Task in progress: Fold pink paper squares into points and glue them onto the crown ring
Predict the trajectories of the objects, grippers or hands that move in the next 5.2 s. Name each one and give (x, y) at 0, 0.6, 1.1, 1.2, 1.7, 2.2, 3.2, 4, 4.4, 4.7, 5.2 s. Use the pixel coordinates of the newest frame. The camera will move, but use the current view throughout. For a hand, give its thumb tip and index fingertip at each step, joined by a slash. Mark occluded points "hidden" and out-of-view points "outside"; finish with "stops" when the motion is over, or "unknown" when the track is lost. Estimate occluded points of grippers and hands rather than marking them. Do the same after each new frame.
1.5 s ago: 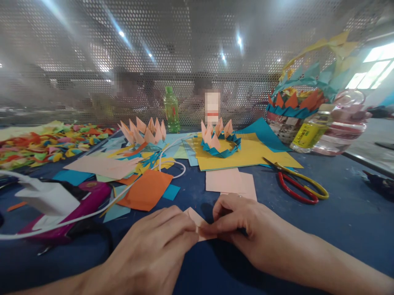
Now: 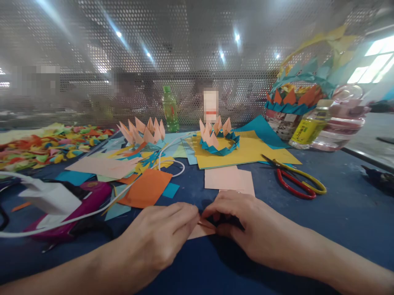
pink folded paper point: (202, 228) (202, 228) (201, 228) (201, 227) (193, 218) (205, 228) (198, 226) (190, 231) (192, 219) (207, 202) (211, 212)
left hand: (203, 227)/(210, 234) (198, 233)/(207, 241) (195, 236)/(206, 240) (196, 239)/(209, 240) (192, 251)/(223, 233) (210, 247)/(217, 222) (202, 223)/(208, 199) (208, 227)/(214, 216) (218, 214)/(210, 205) (226, 189)/(215, 194) (216, 200)/(214, 192)
right hand: (241, 227)/(218, 225) (238, 224)/(218, 228) (240, 226)/(222, 238) (241, 228)/(224, 240) (247, 236)/(230, 247) (246, 239)/(235, 248) (247, 236)/(246, 248) (244, 217)/(235, 228) (249, 191)/(231, 194) (236, 187)/(229, 179) (237, 200)/(234, 189)

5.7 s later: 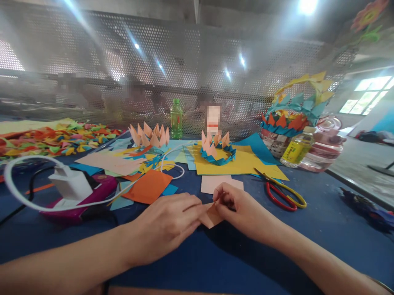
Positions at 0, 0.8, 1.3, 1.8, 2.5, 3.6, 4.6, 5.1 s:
pink folded paper point: (211, 216) (211, 218) (212, 216) (212, 215) (207, 216) (208, 216) (213, 222) (213, 229)
left hand: (210, 220)/(220, 217) (218, 224)/(223, 235) (218, 214)/(211, 225) (214, 215)/(209, 224) (215, 215)/(212, 215) (201, 234)/(221, 230) (200, 239)/(224, 238) (219, 257)/(225, 263)
right hand: (233, 206)/(229, 202) (235, 230)/(233, 231) (235, 223)/(237, 230) (241, 222)/(241, 221) (231, 220)/(237, 216) (227, 210)/(225, 203) (233, 233)/(233, 237) (233, 247)/(230, 251)

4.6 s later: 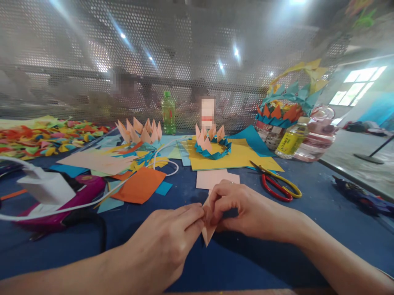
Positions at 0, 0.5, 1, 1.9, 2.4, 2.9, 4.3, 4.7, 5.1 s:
pink folded paper point: (209, 220) (208, 227) (205, 227) (206, 227) (206, 224) (208, 225) (208, 221) (208, 223) (203, 206)
left hand: (196, 238)/(221, 234) (215, 256)/(222, 261) (208, 263)/(221, 257) (210, 256)/(220, 263) (209, 252)/(220, 257) (217, 264)/(217, 264) (211, 273)/(207, 275) (205, 262)/(227, 267) (233, 237)/(218, 222)
right hand: (229, 229)/(229, 233) (230, 244)/(227, 248) (224, 234)/(223, 233) (224, 230)/(228, 230) (223, 229)/(228, 230) (224, 229)/(226, 220) (228, 206)/(222, 208) (223, 198)/(229, 202) (231, 191)/(227, 185)

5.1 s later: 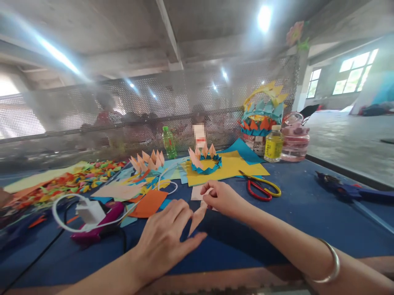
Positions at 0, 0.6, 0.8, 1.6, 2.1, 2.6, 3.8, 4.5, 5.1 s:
pink folded paper point: (198, 216) (194, 167) (200, 174) (193, 185) (196, 184) (195, 184) (192, 181) (190, 183) (184, 181)
blue hot glue gun: (344, 188) (344, 188) (344, 188) (344, 188) (344, 188) (344, 188) (324, 184) (245, 169) (207, 194)
left hand: (216, 234)/(206, 224) (212, 174)/(210, 175) (214, 177)/(212, 177) (211, 181)/(212, 181) (214, 182)/(213, 186) (211, 177)/(212, 181) (206, 178)/(204, 177) (206, 175)/(203, 178) (197, 169)/(199, 171)
right hand: (220, 201)/(216, 196) (216, 180)/(220, 189) (216, 187)/(223, 193) (211, 194)/(218, 201) (214, 193)/(221, 201) (216, 194)/(222, 200) (362, 188)/(360, 179) (259, 174)/(262, 171) (220, 197)/(226, 199)

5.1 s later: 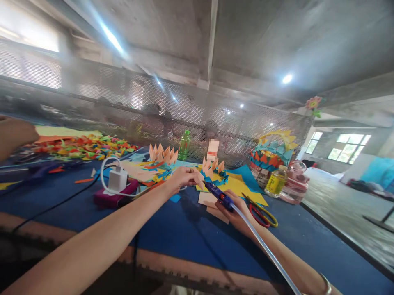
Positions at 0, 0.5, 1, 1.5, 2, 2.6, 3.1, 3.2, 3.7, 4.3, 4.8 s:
pink folded paper point: (199, 178) (200, 179) (199, 178) (199, 177) (198, 176) (195, 170) (195, 172) (196, 172) (197, 173) (196, 167) (195, 155)
teal crown ring with pink points: (215, 174) (215, 174) (215, 174) (215, 174) (215, 174) (215, 174) (215, 174) (215, 174) (215, 174) (214, 173) (214, 185)
blue hot glue gun: (220, 196) (217, 198) (218, 198) (217, 197) (218, 197) (218, 197) (305, 215) (318, 222) (340, 236) stops
right hand: (233, 202)/(236, 206) (229, 203)/(235, 208) (230, 203)/(239, 209) (229, 205)/(239, 210) (231, 204)/(240, 211) (231, 204)/(237, 208) (321, 220)/(316, 212) (341, 236)/(335, 225) (360, 233)/(352, 231) (233, 182)/(234, 175) (231, 198)/(231, 198)

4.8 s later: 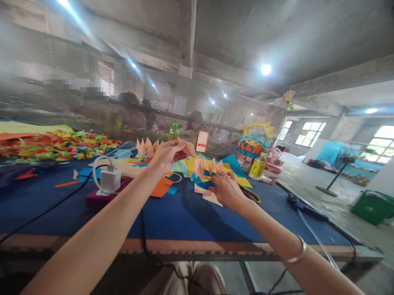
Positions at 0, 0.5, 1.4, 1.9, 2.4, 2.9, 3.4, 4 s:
pink folded paper point: (189, 149) (222, 183) (214, 209) (216, 213) (214, 214) (213, 211) (214, 211) (216, 209)
teal crown ring with pink points: (208, 176) (220, 194) (213, 195) (213, 196) (216, 191) (217, 190) (217, 189) (223, 186)
left hand: (199, 143)/(199, 145) (237, 177)/(238, 182) (230, 201)/(229, 208) (234, 201)/(226, 211) (232, 205)/(224, 215) (236, 205)/(225, 213) (241, 207)/(227, 213) (248, 203)/(238, 199)
right hand: (225, 186)/(225, 186) (231, 222)/(226, 220) (238, 225)/(230, 228) (234, 223)/(232, 224) (236, 217)/(234, 221) (233, 217)/(234, 219) (232, 218)/(234, 217) (231, 220)/(231, 210)

